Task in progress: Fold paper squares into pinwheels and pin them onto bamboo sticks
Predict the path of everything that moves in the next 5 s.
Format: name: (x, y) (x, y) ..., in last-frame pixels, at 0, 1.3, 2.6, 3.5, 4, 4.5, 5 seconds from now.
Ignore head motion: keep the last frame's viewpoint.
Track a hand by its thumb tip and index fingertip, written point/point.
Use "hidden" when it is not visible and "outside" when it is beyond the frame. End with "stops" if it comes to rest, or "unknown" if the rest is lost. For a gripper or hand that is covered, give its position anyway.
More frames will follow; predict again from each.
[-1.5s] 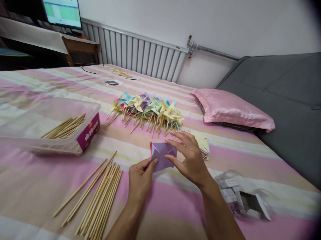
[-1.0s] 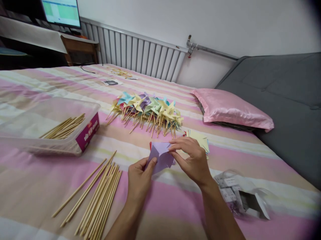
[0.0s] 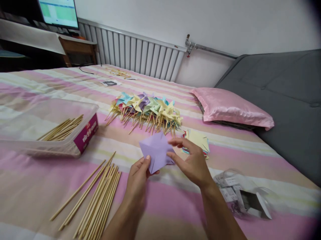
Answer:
purple paper square: (156, 152) (159, 159) (159, 162) stops
left hand: (153, 156)/(158, 158) (159, 161)/(156, 155) (164, 164)/(155, 156) (162, 163)/(156, 156) stops
right hand: (169, 153)/(169, 142) (160, 155)/(155, 159) (159, 159)/(158, 154) (160, 157)/(156, 153) (160, 157)/(156, 154) stops

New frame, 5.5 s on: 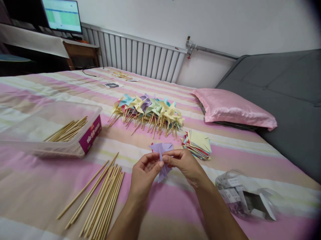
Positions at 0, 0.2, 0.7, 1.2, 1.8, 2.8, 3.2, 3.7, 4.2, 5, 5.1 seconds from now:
purple paper square: (162, 163) (162, 162) (158, 161) (169, 167) (165, 161) (159, 155) (161, 154) (162, 154) (161, 154) (159, 153) (159, 153)
left hand: (164, 162)/(158, 156) (163, 162)/(158, 156) (158, 158)/(156, 153) (163, 162)/(160, 157) (156, 157)/(159, 152) (156, 156)/(164, 167) (164, 160)/(170, 161) (165, 161)/(169, 157) (164, 161)/(167, 157) (163, 160)/(160, 153) (163, 160)/(160, 153)
right hand: (163, 158)/(159, 157) (163, 157)/(159, 156) (163, 159)/(157, 156) (173, 157)/(171, 146) (173, 149)/(173, 145) (160, 164)/(158, 156) (160, 163)/(161, 156) (164, 159)/(161, 156) (164, 163)/(159, 155) (164, 159)/(161, 157) (165, 156)/(163, 154)

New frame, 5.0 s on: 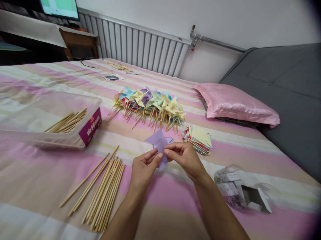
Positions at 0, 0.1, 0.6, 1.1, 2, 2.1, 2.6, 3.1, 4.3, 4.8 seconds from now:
purple paper square: (160, 146) (159, 146) (156, 154) (161, 150) (164, 155) (163, 155) (164, 155) (164, 155) (160, 155) (160, 154)
left hand: (164, 154)/(160, 147) (163, 153)/(160, 146) (155, 152)/(145, 137) (168, 160)/(168, 150) (164, 158)/(163, 146) (164, 158)/(163, 146) (165, 158)/(163, 146) (164, 158)/(164, 147) (160, 155)/(163, 147) (159, 156)/(163, 147)
right hand: (164, 152)/(161, 150) (166, 149)/(163, 148) (166, 150)/(165, 150) (170, 145)/(169, 141) (169, 151)/(167, 145) (169, 151)/(167, 145) (169, 150)/(167, 145) (169, 149)/(167, 146) (166, 151)/(163, 148) (166, 151)/(164, 150)

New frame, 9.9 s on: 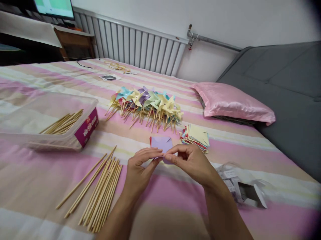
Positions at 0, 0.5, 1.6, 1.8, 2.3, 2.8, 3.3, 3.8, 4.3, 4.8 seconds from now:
left hand: (161, 158)/(164, 155) (158, 155)/(146, 149) (162, 159)/(161, 153) (161, 158)/(161, 152) (160, 156)/(163, 153) (163, 159)/(161, 155) (162, 159)/(160, 152) (162, 159)/(161, 152) (161, 159)/(160, 152) (153, 155)/(156, 157)
right hand: (165, 157)/(164, 160) (164, 153)/(162, 158) (161, 151)/(160, 154) (162, 151)/(160, 154) (162, 151)/(163, 153) (160, 154)/(162, 157) (162, 155)/(161, 157) (162, 154)/(161, 156) (161, 155)/(160, 155) (175, 157)/(175, 158)

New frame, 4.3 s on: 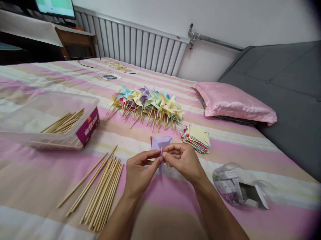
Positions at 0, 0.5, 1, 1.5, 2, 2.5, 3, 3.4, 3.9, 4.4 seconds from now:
purple paper square: (161, 159) (166, 161) outside outside outside outside outside outside outside outside
left hand: (162, 159)/(161, 151) (154, 154)/(157, 157) (136, 226)/(147, 219) outside outside outside outside outside outside outside
right hand: (162, 155)/(161, 154) (177, 156)/(176, 158) outside outside outside outside outside outside outside outside

